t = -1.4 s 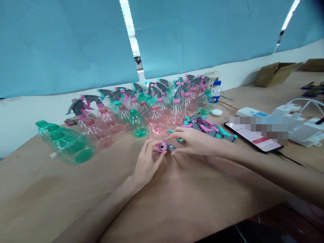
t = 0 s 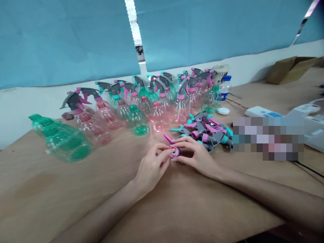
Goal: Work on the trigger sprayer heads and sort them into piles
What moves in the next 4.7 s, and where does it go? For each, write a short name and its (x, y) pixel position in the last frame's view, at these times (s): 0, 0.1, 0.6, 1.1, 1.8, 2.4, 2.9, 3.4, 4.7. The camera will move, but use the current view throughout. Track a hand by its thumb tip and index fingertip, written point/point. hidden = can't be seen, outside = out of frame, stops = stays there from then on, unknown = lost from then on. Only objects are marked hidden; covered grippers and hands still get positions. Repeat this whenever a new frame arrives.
pink and grey trigger sprayer head: (176, 151) (176, 151) (176, 151) (176, 150) (177, 152) (177, 148) (177, 146) (177, 145) (200, 151)
small white ring gasket: (174, 152) (175, 152) (174, 152) (173, 152) (169, 158) (171, 153) (166, 150) (162, 147) (196, 151)
left hand: (168, 158)/(175, 152) (169, 158)/(175, 152) (169, 159)/(176, 152) (171, 158)/(175, 152) (168, 158)/(171, 162) (169, 157)/(170, 158) (167, 152)/(163, 152) (164, 147)/(165, 150) (196, 147)/(191, 151)
right hand: (174, 158)/(171, 149) (174, 158)/(171, 148) (174, 158)/(170, 147) (173, 159)/(170, 149) (173, 161)/(170, 151) (174, 155)/(172, 147) (174, 152)/(172, 144) (175, 151)/(173, 143) (193, 161)/(191, 147)

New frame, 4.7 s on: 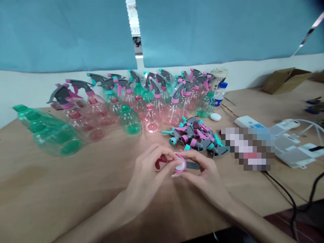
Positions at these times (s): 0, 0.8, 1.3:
pink and grey trigger sprayer head: (183, 164) (186, 182) (188, 188)
small white ring gasket: (179, 165) (181, 183) (184, 189)
left hand: (179, 161)/(175, 164) (181, 221)/(183, 196) (177, 208)/(188, 201)
right hand: (176, 173)/(176, 159) (177, 191)/(175, 174) (178, 200)/(175, 180)

